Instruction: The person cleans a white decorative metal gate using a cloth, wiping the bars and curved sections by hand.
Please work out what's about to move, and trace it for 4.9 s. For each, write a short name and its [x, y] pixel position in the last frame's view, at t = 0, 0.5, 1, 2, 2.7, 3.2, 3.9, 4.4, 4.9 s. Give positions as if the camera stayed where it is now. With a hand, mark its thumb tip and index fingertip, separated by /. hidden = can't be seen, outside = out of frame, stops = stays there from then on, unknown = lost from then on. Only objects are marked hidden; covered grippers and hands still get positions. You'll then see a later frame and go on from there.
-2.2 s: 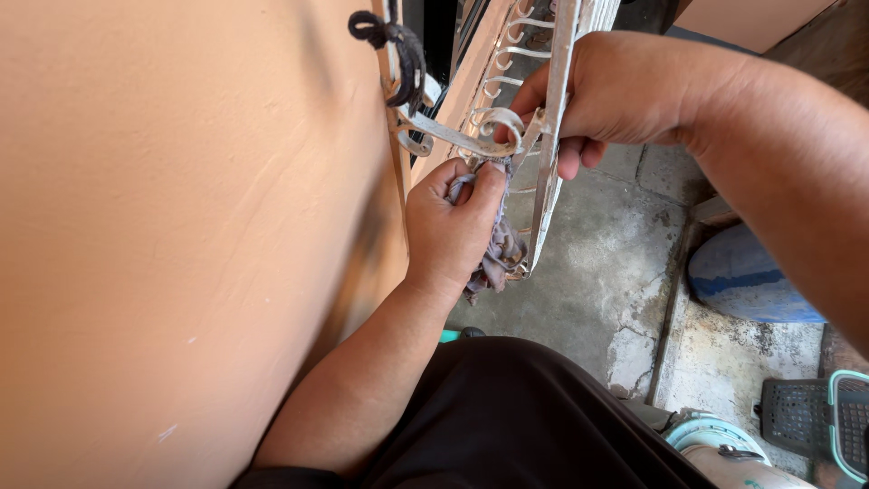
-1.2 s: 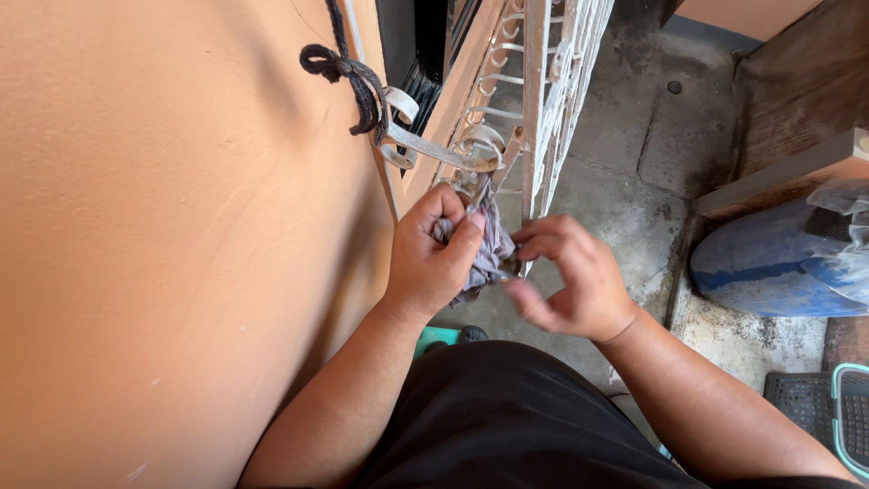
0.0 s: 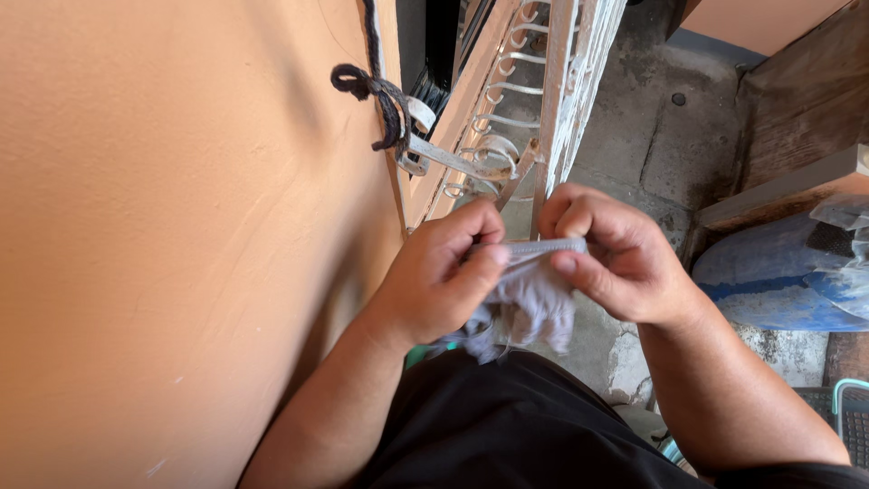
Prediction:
grey cleaning cloth: [519, 288] [524, 266] [492, 258] [496, 216] [487, 234] [505, 199] [500, 227] [509, 207] [492, 226]
left hand: [505, 253]/[492, 258] [511, 253]/[506, 262] [508, 222]/[499, 219] [487, 198]/[481, 183] [490, 177]/[475, 183] [493, 190]/[492, 173] [487, 180]/[462, 194] [496, 184]/[472, 191] [495, 174]/[468, 171]
right hand: [553, 262]/[567, 264] [550, 251]/[551, 242] [514, 267]/[515, 261] [488, 144]/[486, 131] [493, 162]/[499, 145] [494, 157]/[491, 144] [497, 170]/[517, 154] [510, 167]/[507, 149] [508, 163]/[513, 137]

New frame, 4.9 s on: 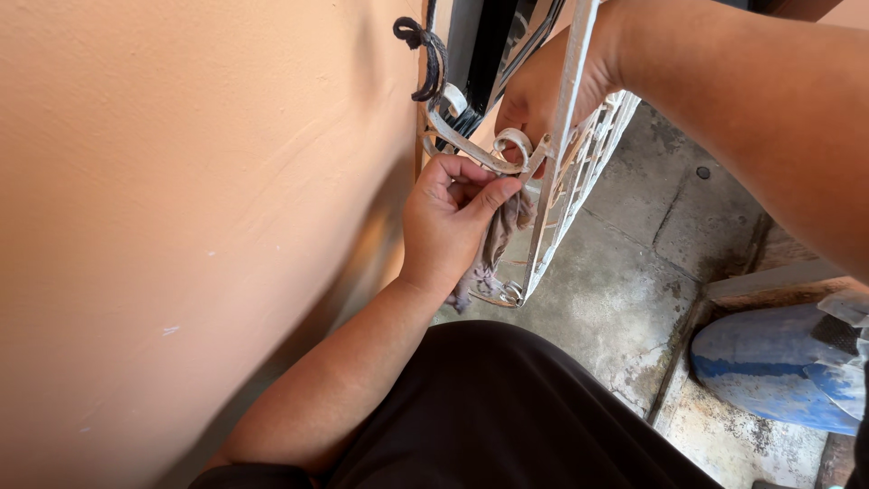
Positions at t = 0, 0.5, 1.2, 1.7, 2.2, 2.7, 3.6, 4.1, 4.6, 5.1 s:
grey cleaning cloth: [500, 228] [505, 199] [493, 224] [508, 203] [478, 282] [494, 191] [482, 252] [489, 282] [517, 176] [504, 192]
left hand: [509, 179]/[486, 174] [512, 201]/[494, 189] [505, 192]/[500, 212] [507, 204]/[504, 227] [505, 199]/[505, 227] [492, 185]/[495, 177] [484, 187]/[494, 216] [511, 201]/[502, 226] [519, 185]/[500, 196] [509, 196]/[497, 193]
right hand: [522, 174]/[531, 154] [521, 153]/[534, 142] [516, 167]/[517, 146] [501, 168]/[503, 148] [494, 169]/[497, 151] [493, 167]/[494, 150] [505, 171]/[497, 152] [501, 160]/[499, 140] [515, 162]/[512, 148] [529, 136]/[520, 136]

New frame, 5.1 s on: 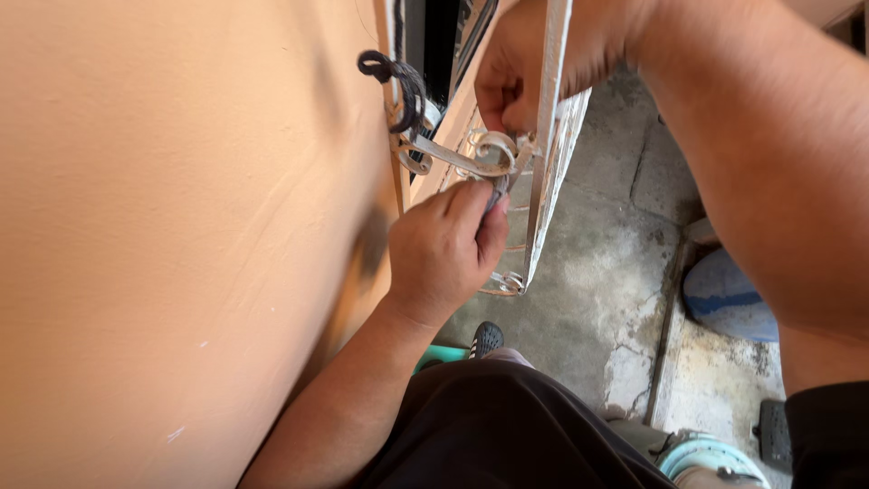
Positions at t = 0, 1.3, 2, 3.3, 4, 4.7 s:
grey cleaning cloth: [496, 197] [456, 166] [489, 189] [490, 140] [495, 175] [504, 157]
left hand: [503, 202]/[489, 201] [469, 171]/[446, 159] [504, 182]/[495, 166] [500, 137]/[483, 132] [525, 156]/[500, 158] [520, 158]/[500, 159]
right hand: [512, 135]/[501, 134] [483, 135]/[454, 123] [519, 122]/[510, 129] [517, 68]/[497, 72] [513, 134]/[506, 126] [530, 78]/[512, 82]

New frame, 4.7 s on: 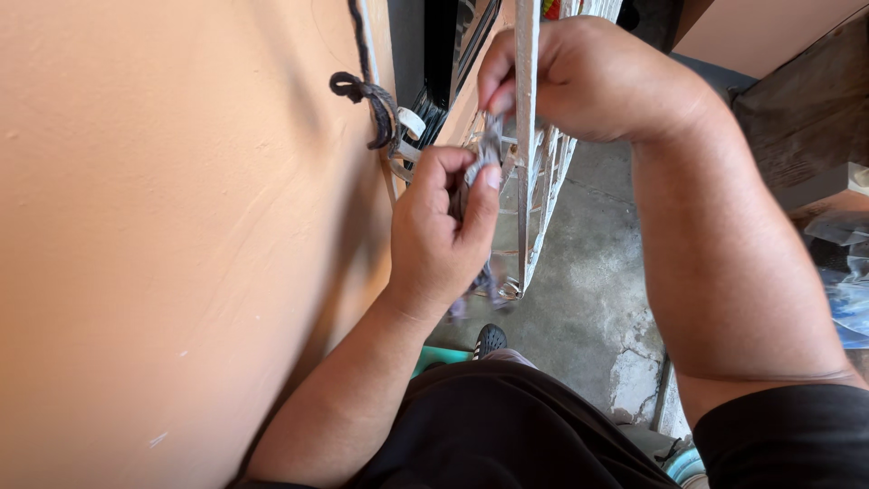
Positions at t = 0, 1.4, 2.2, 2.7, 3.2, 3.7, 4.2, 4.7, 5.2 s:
grey cleaning cloth: [481, 170] [485, 202] [446, 250] [421, 206] [423, 194] [427, 182] [418, 181] [419, 178] [426, 180]
left hand: [494, 172]/[475, 173] [497, 207]/[476, 203] [444, 242]/[431, 239] [424, 212]/[414, 206] [418, 206]/[407, 197] [423, 199]/[407, 192] [415, 188]/[404, 178] [424, 183]/[412, 179] [425, 194]/[421, 189]
right hand: [508, 92]/[490, 96] [543, 120]/[510, 124] [536, 243]/[550, 255] [503, 311]/[488, 305] [508, 219]/[505, 233] [444, 181]/[428, 165] [462, 170]/[436, 160] [452, 168]/[439, 156] [442, 180]/[437, 168]

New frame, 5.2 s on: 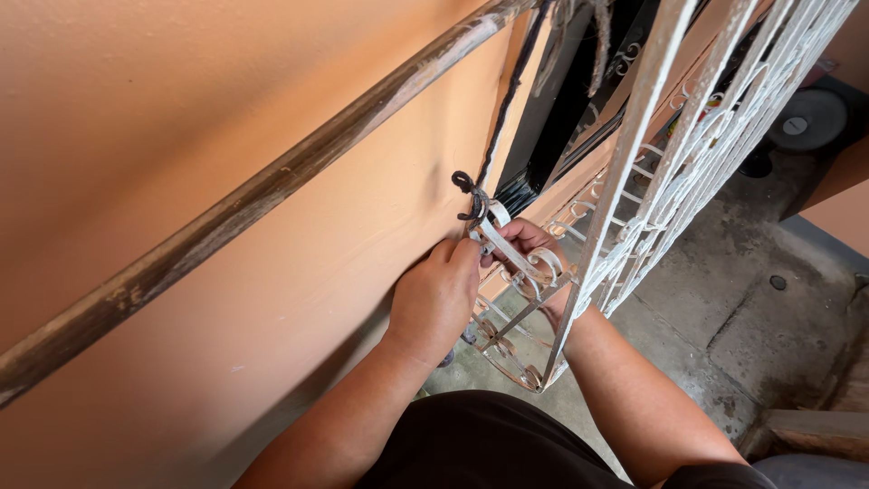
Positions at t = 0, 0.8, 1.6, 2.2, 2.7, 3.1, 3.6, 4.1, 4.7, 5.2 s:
grey cleaning cloth: [481, 249] [473, 258] [471, 261] [481, 251] [475, 249] [466, 249] [464, 237] stops
left hand: [476, 264]/[474, 259] [471, 253]/[464, 248] [469, 262]/[463, 256] [472, 255]/[469, 246] [472, 265]/[466, 260] [468, 262]/[458, 246] [455, 248]/[448, 234] [467, 252]/[459, 223] [473, 241]/[462, 229] [468, 242]/[459, 230]
right hand: [495, 250]/[493, 239] [498, 236]/[494, 230] [498, 236]/[497, 232] [505, 226]/[501, 227] [490, 219]/[486, 218] [487, 225]/[483, 222] [492, 219]/[486, 212] [488, 218]/[485, 206] [488, 218]/[483, 210] [491, 213]/[477, 194]

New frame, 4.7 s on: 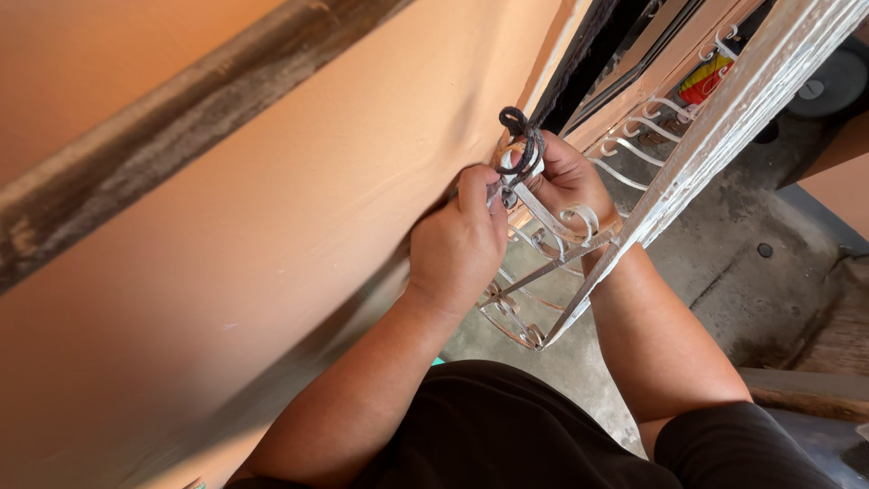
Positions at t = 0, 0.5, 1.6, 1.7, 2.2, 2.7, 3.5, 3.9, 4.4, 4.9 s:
grey cleaning cloth: [496, 194] [493, 188] [499, 191] [498, 195] [479, 323] [460, 315] [479, 207] [476, 204] [483, 219] [474, 210]
left hand: [498, 194]/[488, 178] [495, 193]/[487, 179] [495, 201]/[482, 203] [494, 201]/[482, 203] [499, 208]/[483, 206] [495, 217]/[480, 204] [477, 225]/[473, 198] [475, 214]/[466, 178] [485, 242]/[480, 211] [483, 220]/[467, 199]
right hand: [513, 171]/[508, 160] [515, 165]/[502, 143] [509, 165]/[505, 161] [514, 164]/[507, 159] [510, 161]/[506, 158] [513, 165]/[517, 164] [505, 172]/[506, 159] [508, 170]/[511, 157] [500, 166]/[501, 156] [498, 159]/[501, 152]

